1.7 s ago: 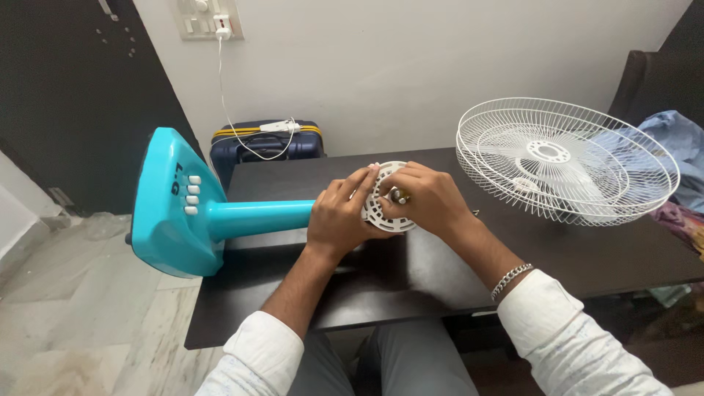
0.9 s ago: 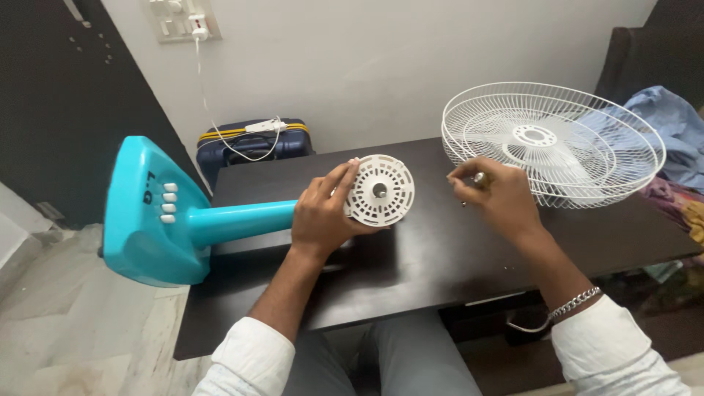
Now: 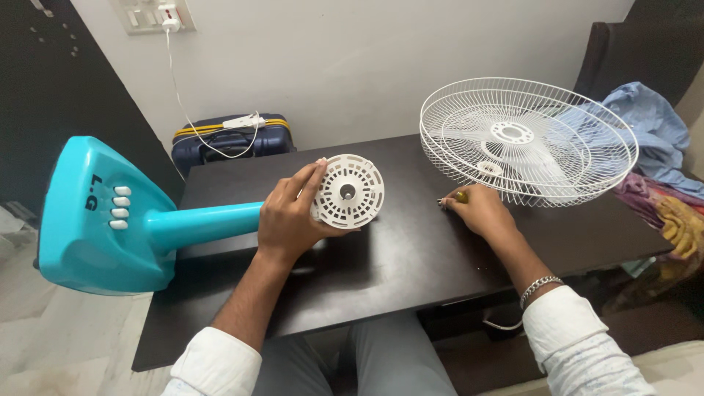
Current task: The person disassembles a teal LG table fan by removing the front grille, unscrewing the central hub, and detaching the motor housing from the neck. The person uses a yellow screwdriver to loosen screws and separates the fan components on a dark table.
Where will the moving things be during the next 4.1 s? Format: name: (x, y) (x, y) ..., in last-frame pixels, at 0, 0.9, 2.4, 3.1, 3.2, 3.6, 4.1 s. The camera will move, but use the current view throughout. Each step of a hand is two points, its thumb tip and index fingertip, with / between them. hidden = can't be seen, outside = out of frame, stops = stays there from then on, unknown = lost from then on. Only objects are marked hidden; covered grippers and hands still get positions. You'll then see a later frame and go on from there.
left hand: (353, 225)/(323, 163) (356, 225)/(322, 163) (357, 228)/(322, 165) (355, 224)/(321, 166) (354, 226)/(319, 162) (334, 222)/(305, 182) (327, 220)/(303, 195)
right hand: (446, 203)/(447, 202) (437, 213)/(443, 207) (422, 212)/(430, 169) (355, 229)/(366, 164) (355, 229)/(367, 165) (356, 231)/(366, 166) (357, 242)/(367, 175)

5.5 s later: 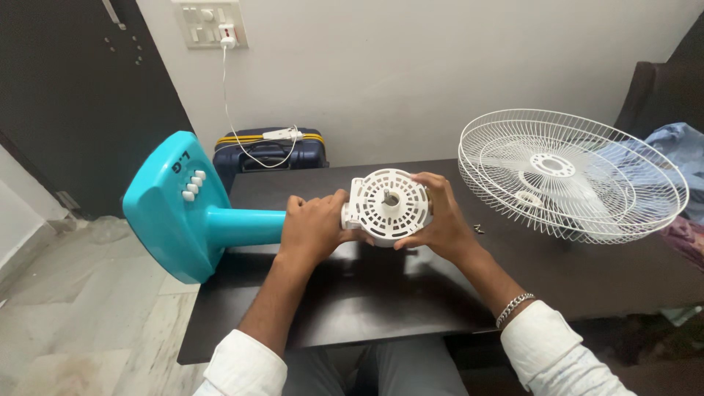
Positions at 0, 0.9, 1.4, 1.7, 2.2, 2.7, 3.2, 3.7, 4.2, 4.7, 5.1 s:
teal table fan with white motor housing: (249, 227) (247, 233) (250, 229) (248, 231) (247, 229) (243, 237) (241, 239) (242, 240) (238, 243) stops
left hand: (369, 239)/(343, 205) (396, 252)/(380, 153) (406, 240)/(379, 165) (368, 241)/(374, 180) (366, 227)/(370, 186) (364, 250)/(371, 177) (378, 229)/(375, 182) (372, 231)/(360, 197) (372, 240)/(360, 219) (367, 242)/(357, 203) (367, 248)/(358, 220)
right hand: (391, 248)/(412, 174) (379, 240)/(404, 177) (383, 239)/(399, 184) (385, 242)/(398, 185) (388, 243)/(398, 187) (384, 256)/(403, 189) (389, 248)/(408, 189) (389, 241)/(409, 189) (392, 232)/(407, 192) stops

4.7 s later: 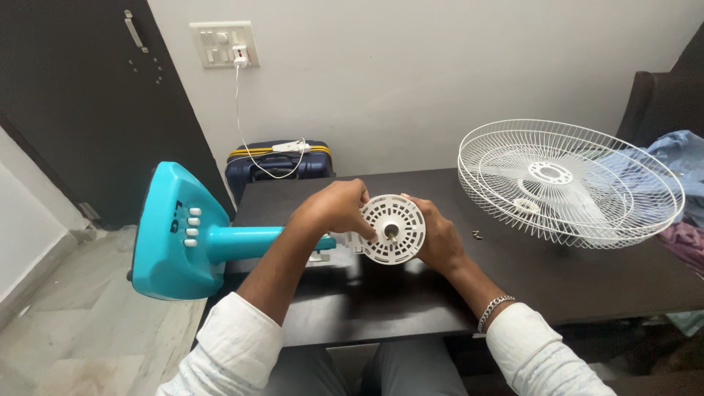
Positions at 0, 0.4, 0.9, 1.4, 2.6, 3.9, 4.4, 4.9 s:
left hand: (371, 242)/(361, 206) (370, 248)/(362, 222) (370, 245)/(363, 200) (368, 231)/(358, 208) (360, 230)/(353, 208) (359, 251)/(351, 227) (360, 249)/(358, 216) (366, 255)/(365, 198)

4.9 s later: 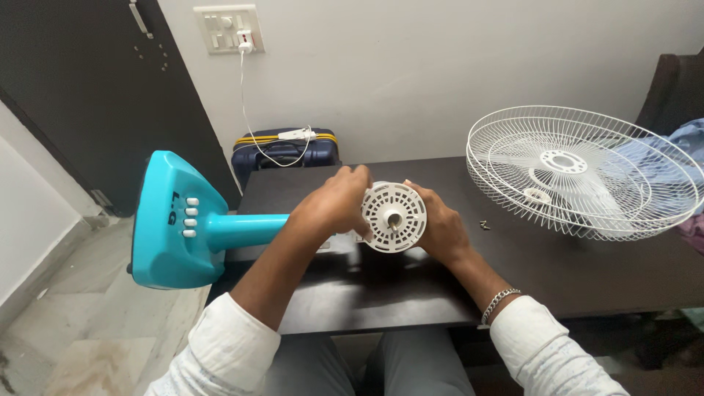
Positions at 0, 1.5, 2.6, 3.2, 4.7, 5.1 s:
yellow screwdriver: hidden hidden (502, 231) (501, 219) (514, 247) (514, 247)
left hand: (368, 244)/(367, 187) (400, 242)/(405, 217) (399, 226)/(392, 202) (401, 227)/(397, 192) (378, 239)/(355, 172) (382, 239)/(363, 179)
right hand: (395, 226)/(409, 182) (393, 244)/(429, 179) (500, 236)/(503, 212) (501, 238)/(495, 219) (381, 240)/(414, 174) (381, 244)/(417, 178)

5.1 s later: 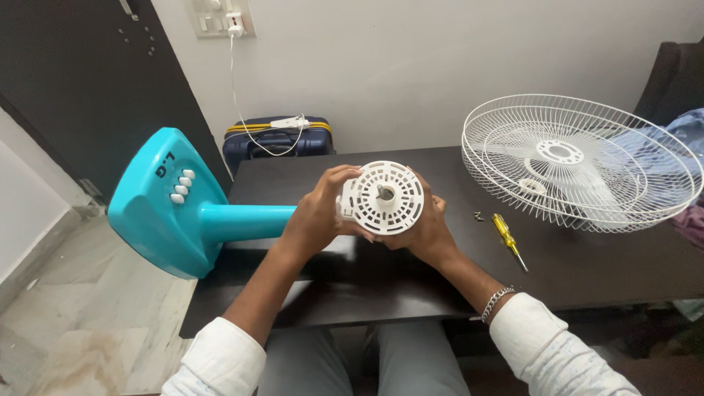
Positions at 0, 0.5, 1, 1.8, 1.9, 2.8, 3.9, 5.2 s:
left hand: (374, 236)/(355, 173) (381, 239)/(356, 178) (392, 234)/(397, 217) (403, 229)/(399, 218) (403, 230)/(398, 217) (407, 231)/(397, 213) (406, 222)/(393, 214) (416, 242)/(404, 215)
right hand: (374, 240)/(411, 172) (373, 238)/(403, 173) (376, 239)/(403, 170) (380, 238)/(401, 177) (380, 238)/(400, 178) (381, 239)/(399, 177) (380, 239)/(398, 178) (377, 242)/(411, 182)

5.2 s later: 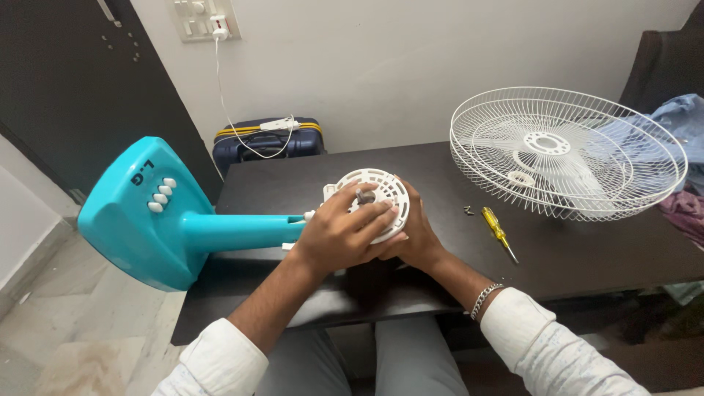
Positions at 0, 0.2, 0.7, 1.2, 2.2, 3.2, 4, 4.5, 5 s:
teal table fan with white motor housing: (231, 231) (230, 231) (234, 231) (233, 232) (228, 236) (230, 243) (235, 241) (254, 231) (258, 231)
left hand: (404, 238)/(391, 212) (403, 237)/(390, 210) (384, 252)/(371, 182) (375, 250)/(358, 152) (371, 244)/(366, 157) (374, 259)/(374, 162) (383, 246)/(376, 154) (410, 238)/(396, 145) (409, 249)/(412, 147)
right hand: (369, 240)/(399, 179) (371, 243)/(400, 180) (372, 247)/(401, 179) (371, 248)/(396, 175) (368, 247)/(389, 175) (374, 250)/(400, 175) (384, 241)/(413, 166) (403, 232)/(428, 168) (395, 245)/(427, 172)

